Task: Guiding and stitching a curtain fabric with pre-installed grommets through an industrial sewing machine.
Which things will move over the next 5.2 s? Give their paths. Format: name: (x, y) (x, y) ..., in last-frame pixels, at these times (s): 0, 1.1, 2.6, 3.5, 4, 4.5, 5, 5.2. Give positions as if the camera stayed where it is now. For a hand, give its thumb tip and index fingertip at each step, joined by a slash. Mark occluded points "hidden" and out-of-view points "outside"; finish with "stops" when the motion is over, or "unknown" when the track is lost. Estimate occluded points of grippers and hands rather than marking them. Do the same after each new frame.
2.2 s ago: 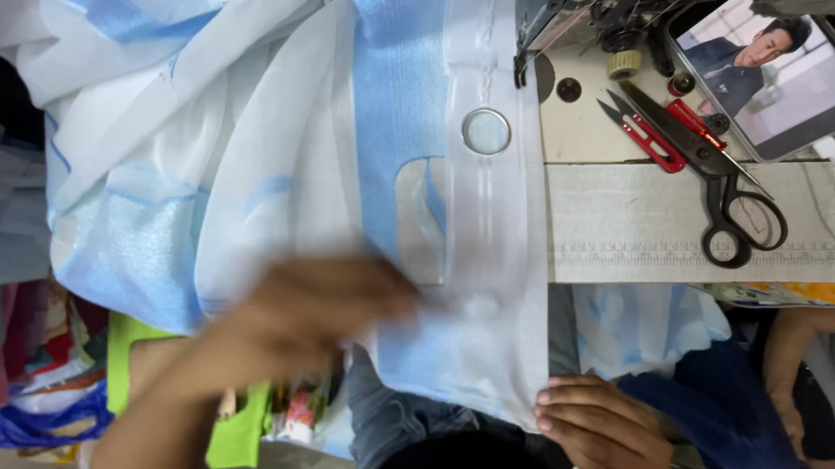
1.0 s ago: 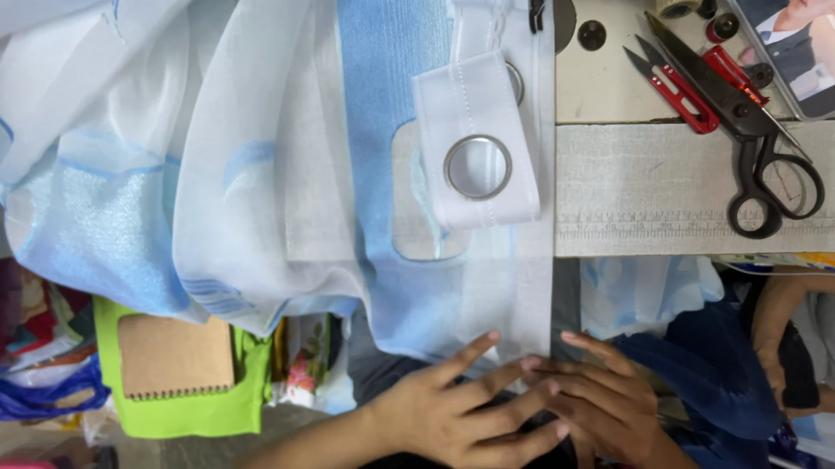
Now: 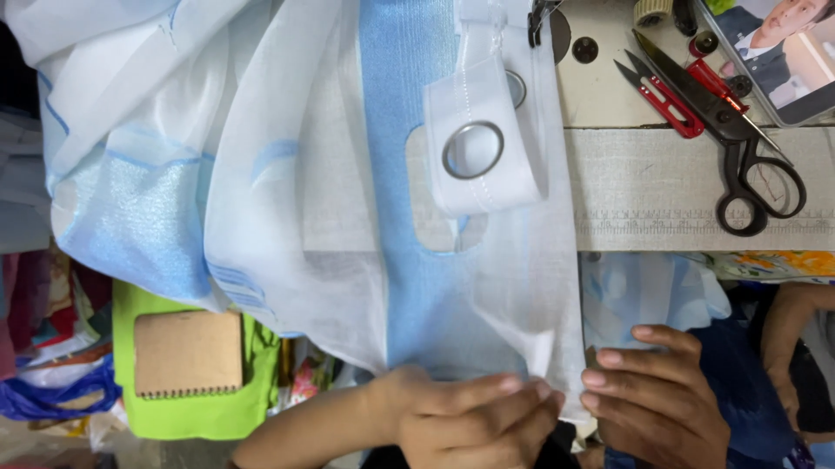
blue and white grommet curtain: (359, 169) (357, 159) (348, 167) (347, 175) (351, 170) (354, 165) (359, 143) (362, 140)
left hand: (530, 417)/(549, 403) (522, 378)/(506, 388) (493, 297)/(525, 287) (475, 314)/(515, 291) (312, 219)/(294, 211) (509, 220)/(546, 208) (489, 215)/(517, 206) (495, 225)/(533, 192)
right hand: (589, 437)/(584, 396) (536, 348)/(517, 331) (562, 432)/(557, 385) (548, 394)/(543, 385) (549, 393)/(526, 370) (567, 400)/(554, 383) (571, 410)/(563, 388) (548, 378)/(529, 350)

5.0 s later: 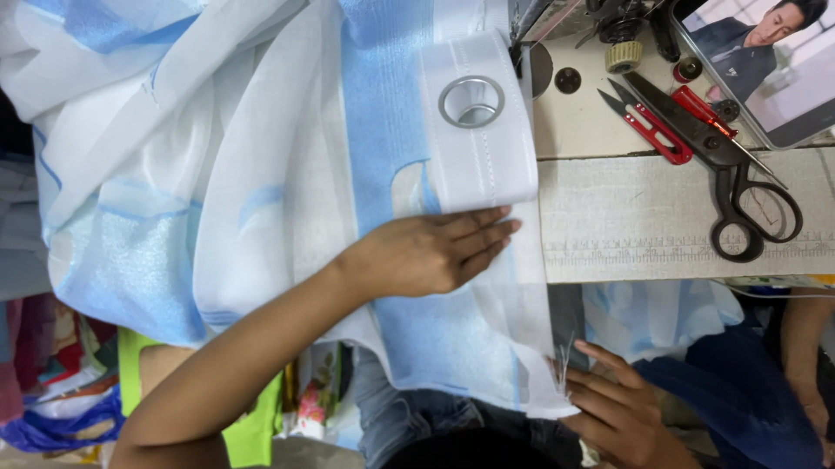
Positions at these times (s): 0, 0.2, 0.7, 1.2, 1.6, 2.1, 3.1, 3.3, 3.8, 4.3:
blue and white grommet curtain: (346, 182) (347, 180) (343, 186) (339, 184) (337, 171) (344, 175) (335, 186) (337, 186) (332, 182) (330, 174)
left hand: (479, 249)/(506, 239) (484, 260)/(522, 225) (496, 237)/(548, 188) (499, 305)/(549, 285) (505, 313)/(528, 309) (513, 251)/(506, 195) (485, 311)/(496, 269) (485, 312)/(496, 270) (473, 309)/(495, 268) (487, 167)/(525, 156)
right hand: (568, 453)/(562, 424) (544, 418)/(524, 387) outside/(519, 387) (540, 405)/(534, 371) (539, 280)/(521, 260) (545, 296)/(526, 278) (534, 298)/(543, 300) (536, 292)/(539, 292) (566, 298)/(545, 296) (537, 290)/(527, 276)

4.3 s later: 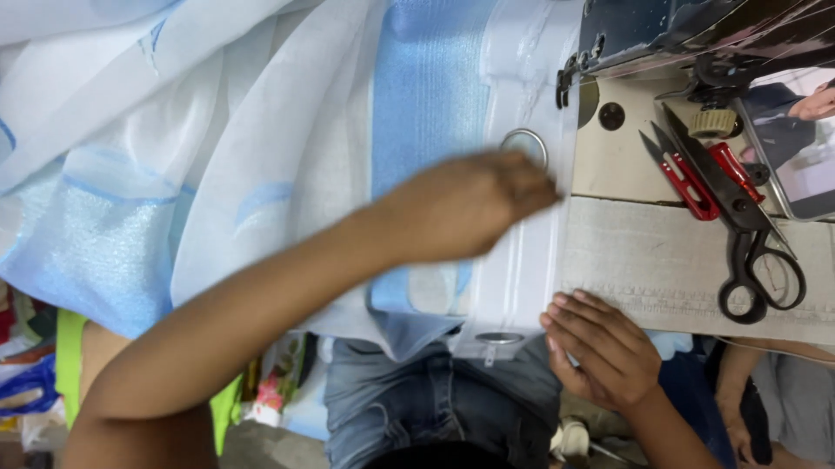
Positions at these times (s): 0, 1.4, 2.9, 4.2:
blue and white grommet curtain: (346, 182) (362, 144) (334, 158) (314, 183)
left hand: (524, 205)/(567, 201) (537, 184)/(556, 134) (535, 69)/(535, 21) (255, 228)/(341, 164)
right hand: (551, 337)/(542, 320) (538, 330)/(540, 314) (513, 209)/(526, 194) (543, 271)/(547, 253)

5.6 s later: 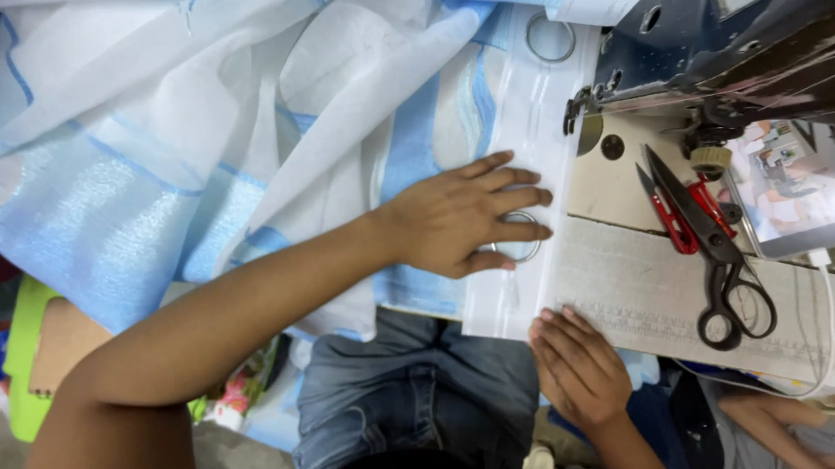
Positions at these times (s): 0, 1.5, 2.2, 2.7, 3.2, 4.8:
blue and white grommet curtain: (326, 176) (349, 22) outside outside outside (273, 47)
red thread snips: (671, 215) (671, 215) (671, 215) (667, 242) (663, 269) (622, 210)
left hand: (519, 272)/(546, 237) (543, 142)/(577, 106) (553, 95)/(599, 42) (533, 80)/(577, 79) (549, 48)/(557, 21) (441, 248)/(443, 266)
right hand: (527, 338)/(530, 338) (545, 246)/(549, 217) (573, 191)/(578, 173) (616, 234)/(636, 206) (655, 253)/(686, 240) (607, 205)/(636, 201)

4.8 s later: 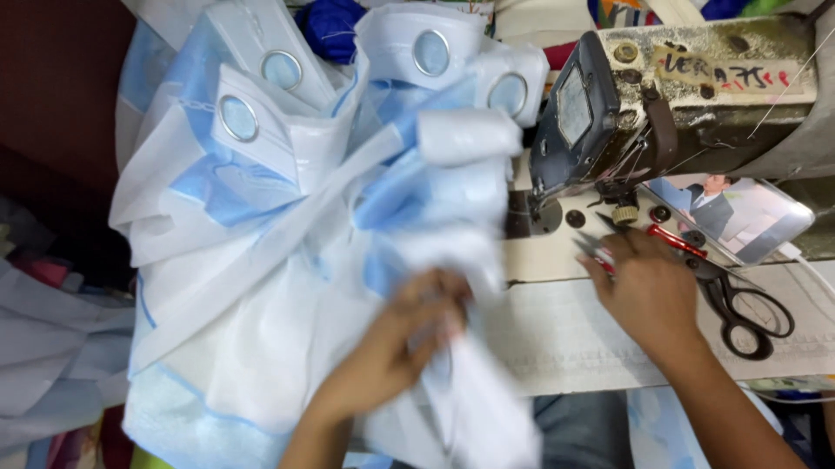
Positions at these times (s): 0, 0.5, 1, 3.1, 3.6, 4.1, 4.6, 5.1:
blue and white grommet curtain: (326, 241) (355, 332) (352, 271) (461, 428) (461, 431) (535, 435) (555, 422) (444, 365)
red thread snips: (601, 257) (666, 284) stops
left hand: (451, 324)/(460, 337) (473, 454)/(474, 370) (352, 263)/(402, 215) (461, 348)/(452, 298) (537, 455)/outside outside/(507, 323) (578, 387)/(572, 344) (126, 333)/(108, 340)

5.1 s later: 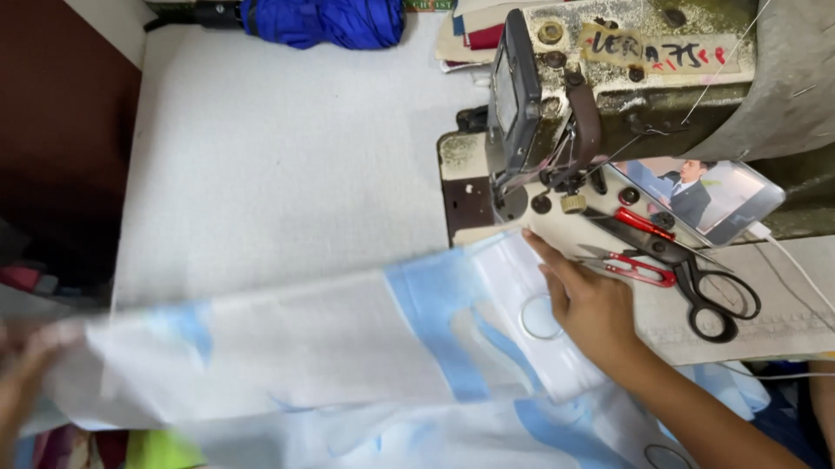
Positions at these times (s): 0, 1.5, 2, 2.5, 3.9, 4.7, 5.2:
blue and white grommet curtain: (404, 358) (450, 352) (451, 348) (439, 342) (439, 344) (429, 332) (452, 354)
left hand: (90, 336)/(73, 343) (491, 313)/(523, 269) (487, 302)/(517, 261) (482, 279)/(512, 239) (477, 300)/(511, 241) (211, 375)/(192, 355) unknown
right hand: (552, 273)/(534, 242) (634, 220)/(620, 221) (554, 279)/(532, 241) (522, 263)/(531, 240) (533, 253)/(535, 241) (550, 221)/(564, 186) (628, 288)/(649, 245)

